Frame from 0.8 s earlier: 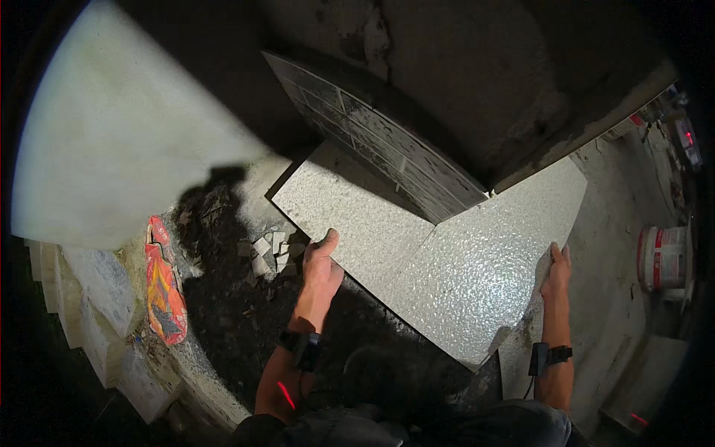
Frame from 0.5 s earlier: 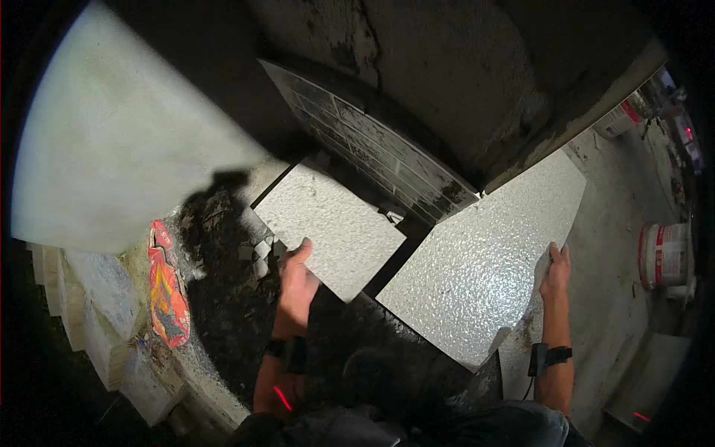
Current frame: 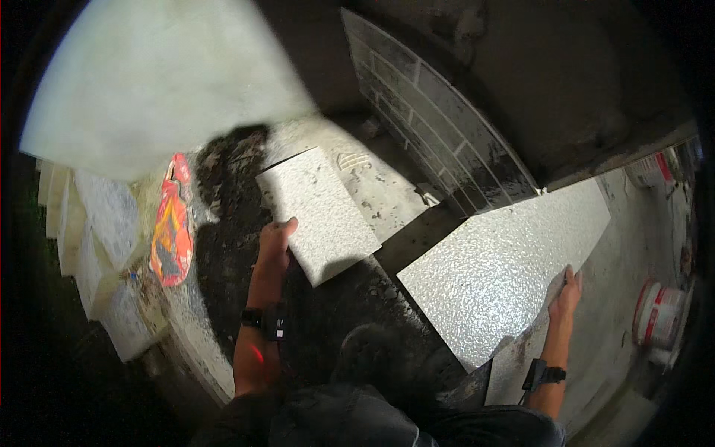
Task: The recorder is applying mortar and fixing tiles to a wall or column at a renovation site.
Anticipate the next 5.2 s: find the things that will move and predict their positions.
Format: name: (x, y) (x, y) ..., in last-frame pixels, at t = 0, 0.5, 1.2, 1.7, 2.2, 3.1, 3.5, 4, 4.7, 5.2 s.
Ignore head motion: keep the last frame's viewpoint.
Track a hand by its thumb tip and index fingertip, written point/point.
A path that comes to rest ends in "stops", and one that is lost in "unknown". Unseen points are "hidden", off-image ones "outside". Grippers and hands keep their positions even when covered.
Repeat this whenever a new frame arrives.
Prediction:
left hand: (295, 218)/(298, 220) (290, 208)/(283, 212) (321, 197)/(310, 181) (314, 120)/(312, 131) (362, 135)/(362, 122) (389, 120)/(390, 113) (355, 106)/(364, 101) (368, 120)/(368, 109) (381, 131)/(384, 115) (370, 114)/(373, 109)
right hand: (569, 267)/(573, 260) (570, 266)/(571, 263) (586, 258)/(579, 261) (611, 271)/(610, 267) (638, 302)/(652, 268) (528, 203)/(533, 176) (513, 185)/(518, 166) (533, 194)/(532, 177) (538, 200)/(539, 184) (530, 194)/(531, 173)

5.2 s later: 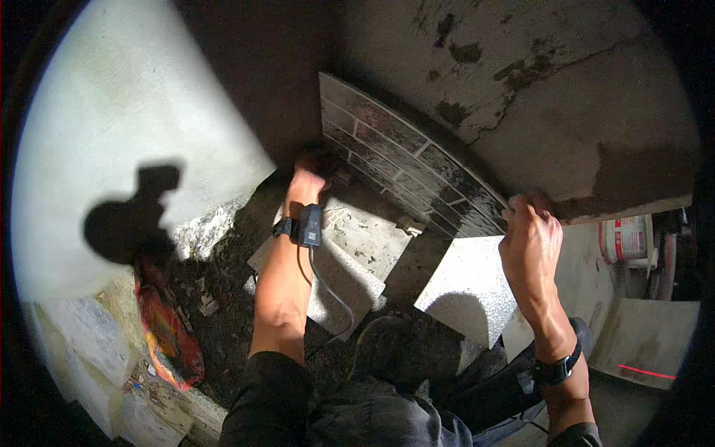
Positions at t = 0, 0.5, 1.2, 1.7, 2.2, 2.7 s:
left hand: (333, 160)/(334, 153) (320, 141)/(333, 136) (337, 157)/(335, 145) (334, 162)/(337, 142) (331, 160)/(335, 142) (345, 166)/(348, 155)
right hand: (519, 228)/(518, 213) (521, 235)/(521, 212) (518, 221)/(519, 214) (518, 208)/(526, 201) (514, 207)/(524, 200) (518, 210)/(528, 208)

